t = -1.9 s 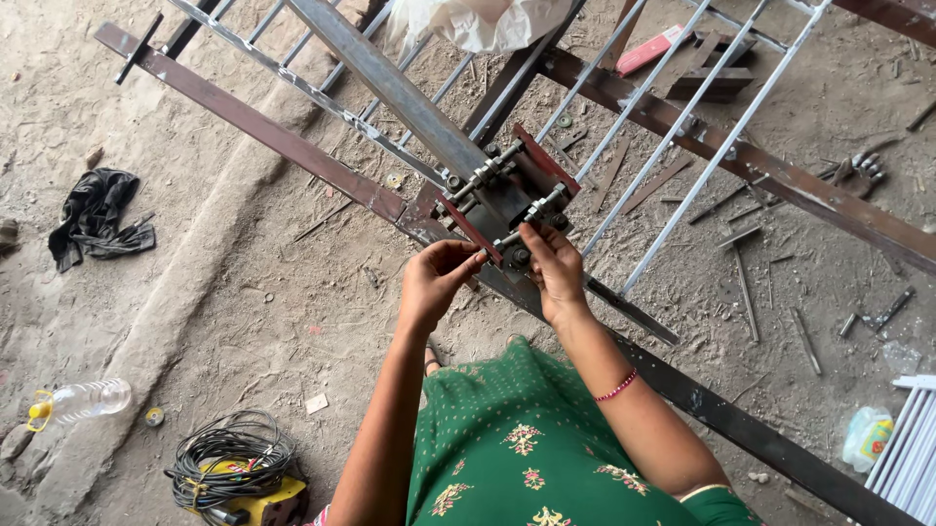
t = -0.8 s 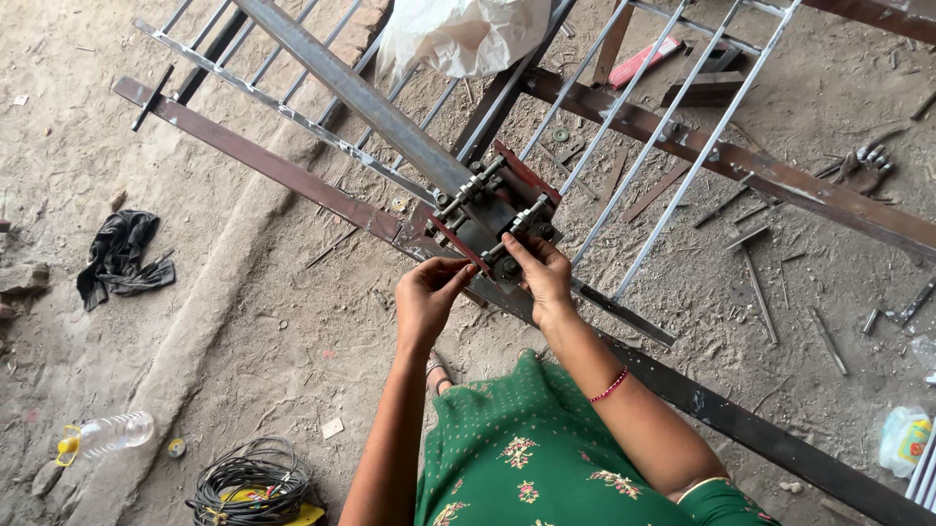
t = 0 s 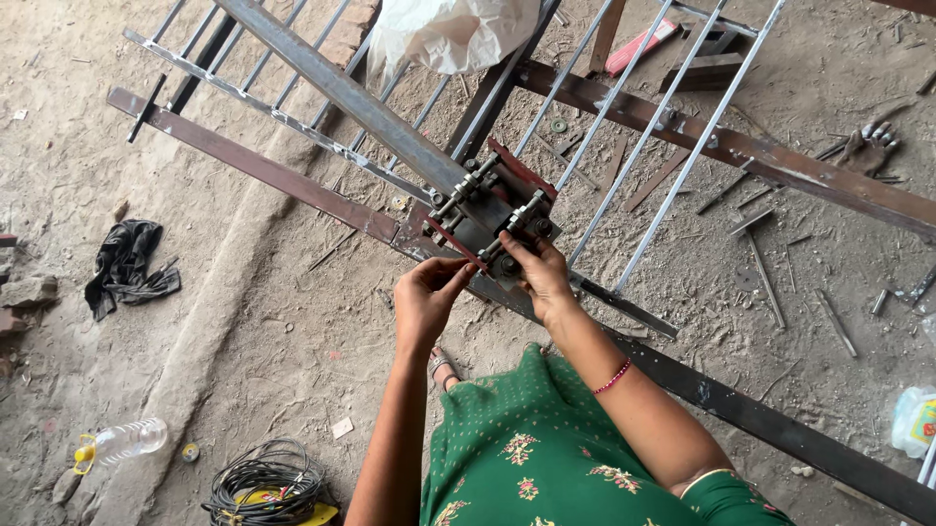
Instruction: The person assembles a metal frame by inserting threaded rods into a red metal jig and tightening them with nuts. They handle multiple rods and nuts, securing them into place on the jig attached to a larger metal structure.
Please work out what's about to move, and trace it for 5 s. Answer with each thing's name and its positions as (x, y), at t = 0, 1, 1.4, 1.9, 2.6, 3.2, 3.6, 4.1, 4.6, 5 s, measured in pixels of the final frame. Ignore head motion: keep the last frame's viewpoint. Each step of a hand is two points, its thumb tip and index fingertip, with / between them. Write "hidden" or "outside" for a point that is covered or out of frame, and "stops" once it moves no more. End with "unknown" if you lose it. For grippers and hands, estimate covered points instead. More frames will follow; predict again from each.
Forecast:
threaded steel bolt with nuts: (496, 247) (492, 241) (495, 227) (488, 231) stops
left hand: (470, 270)/(465, 265) (465, 260)/(458, 259) (469, 254)/(465, 247) (461, 257)/(457, 253) (463, 261)/(459, 255) (462, 255)/(456, 249) stops
right hand: (505, 241)/(512, 241) (503, 219)/(514, 230) (502, 219)/(508, 220) (504, 221)/(506, 224) (501, 225)/(507, 221) (501, 225)/(509, 225) (497, 213)/(506, 210) (499, 220)/(508, 217) (510, 222)/(510, 222) (499, 219)/(506, 221)

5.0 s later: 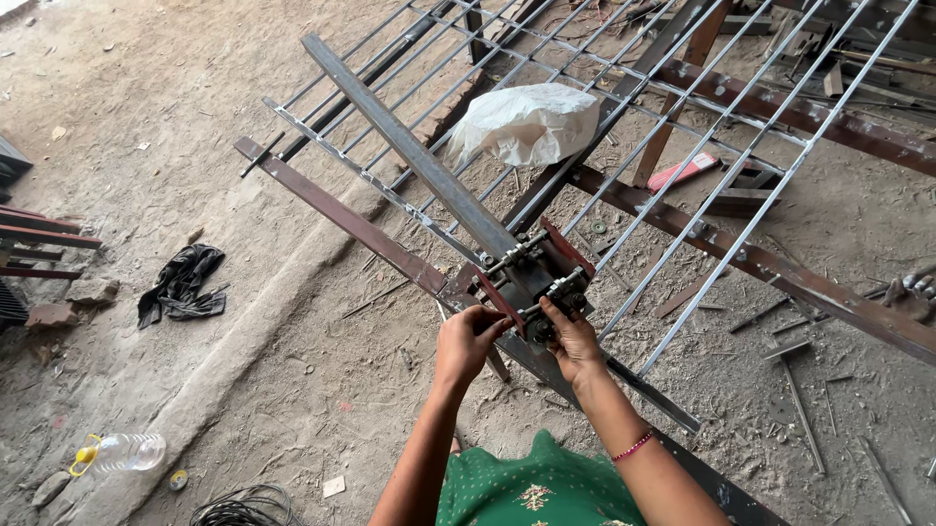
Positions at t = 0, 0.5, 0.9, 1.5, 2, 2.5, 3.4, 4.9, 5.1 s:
right hand: (542, 302)/(548, 306) (551, 303)/(554, 306) (539, 303)/(544, 301) (543, 305)/(549, 306) (551, 303)/(550, 304) (551, 313)/(556, 312) (545, 307)/(545, 304) (557, 335)/(549, 330) (535, 339)/(517, 307)

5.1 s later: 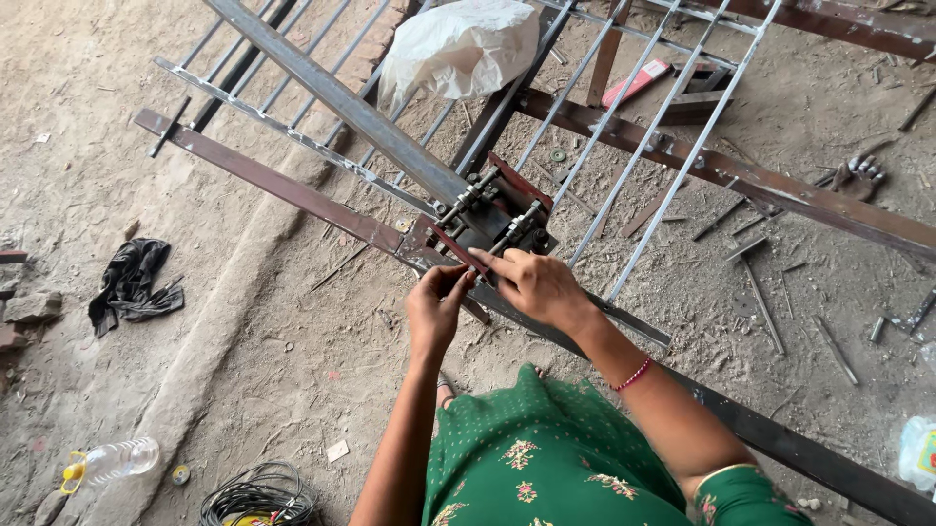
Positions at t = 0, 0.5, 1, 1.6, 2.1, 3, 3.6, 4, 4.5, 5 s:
right hand: (500, 278)/(476, 249) (507, 273)/(507, 267) (524, 270)/(497, 247) (525, 275)/(493, 248) (526, 273)/(492, 240) (529, 272)/(499, 242) (525, 267)/(494, 242) (531, 265)/(502, 239) (533, 266)/(524, 247) (504, 257)/(504, 255)

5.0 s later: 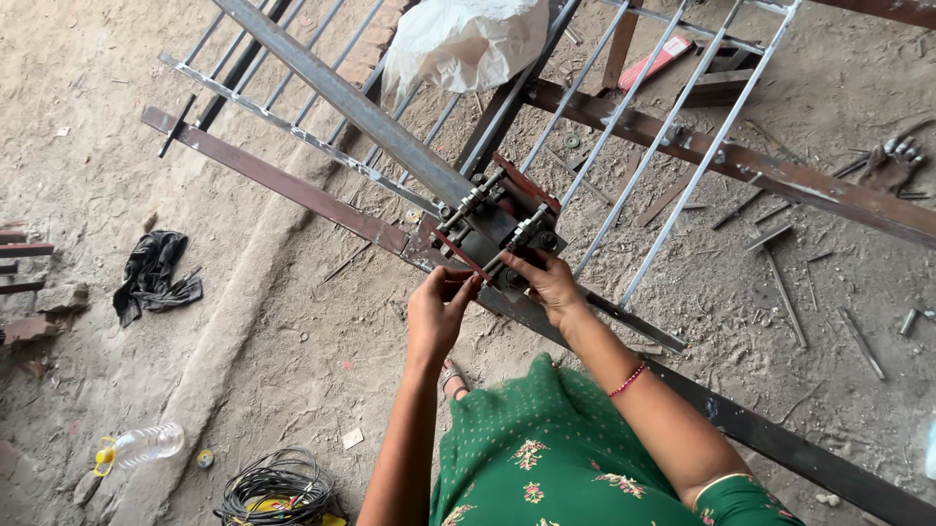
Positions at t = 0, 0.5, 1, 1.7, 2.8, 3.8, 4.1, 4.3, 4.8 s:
threaded steel bolt with nuts: (499, 259) (497, 262) (498, 260) (497, 263) (498, 270) (501, 270) (500, 269) (502, 269) (452, 304)
left hand: (475, 278)/(470, 277) (476, 282)/(471, 276) (476, 282)/(471, 276) (471, 283)/(469, 274) (470, 286)/(469, 275) (472, 285)/(470, 276) (471, 287)/(469, 279) (469, 286)/(469, 277) (427, 321)/(430, 316)
right hand: (511, 260)/(512, 256) (519, 265)/(519, 259) (517, 252)/(516, 250) (511, 252)/(516, 253) (520, 259)/(520, 260) (526, 257)/(528, 263) (529, 267)/(525, 259) (539, 264)/(529, 258) (552, 280)/(542, 294)

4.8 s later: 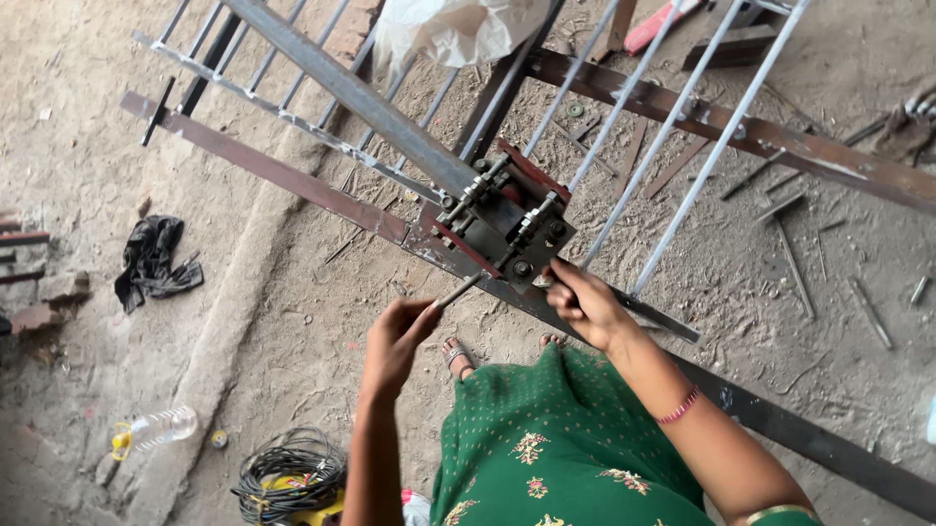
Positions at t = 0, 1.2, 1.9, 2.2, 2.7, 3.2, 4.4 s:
threaded steel bolt with nuts: (456, 292) (515, 293) (488, 306) (531, 300) (525, 296) (522, 313) (445, 316)
left hand: (431, 311)/(434, 304) (475, 281)/(461, 242) (507, 305)/(464, 250) (435, 278)/(412, 254) (510, 303)/(519, 282) (532, 359)/(513, 287) (431, 344)/(408, 323)
right hand: (558, 264)/(548, 279) (517, 313)/(522, 315) (493, 325)/(500, 314) (525, 316)/(530, 316) (526, 319)/(534, 298) (528, 298)/(552, 310) (485, 270)/(488, 290)

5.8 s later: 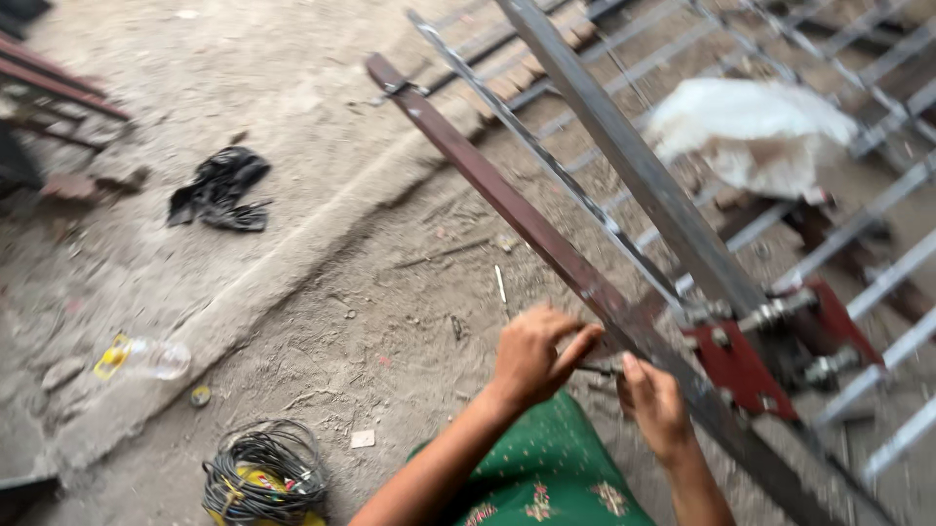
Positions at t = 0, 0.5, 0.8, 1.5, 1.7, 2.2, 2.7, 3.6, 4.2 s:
threaded steel bolt with nuts: (600, 370) (594, 383) (628, 370) (724, 387) (761, 429) (847, 474) (878, 465) outside outside
left hand: (602, 339)/(590, 336) (573, 316)/(588, 318) (592, 355)/(619, 352) (697, 400)/(707, 382) (767, 437)/(773, 416) (828, 473)/(788, 474) (855, 468)/(816, 470) outside outside
right hand: (631, 360)/(630, 391) (636, 386)/(630, 420) (650, 374)/(643, 412) (736, 435)/(715, 429) (787, 449)/(768, 439) (899, 491)/(864, 483) (874, 520)/(927, 478) outside outside

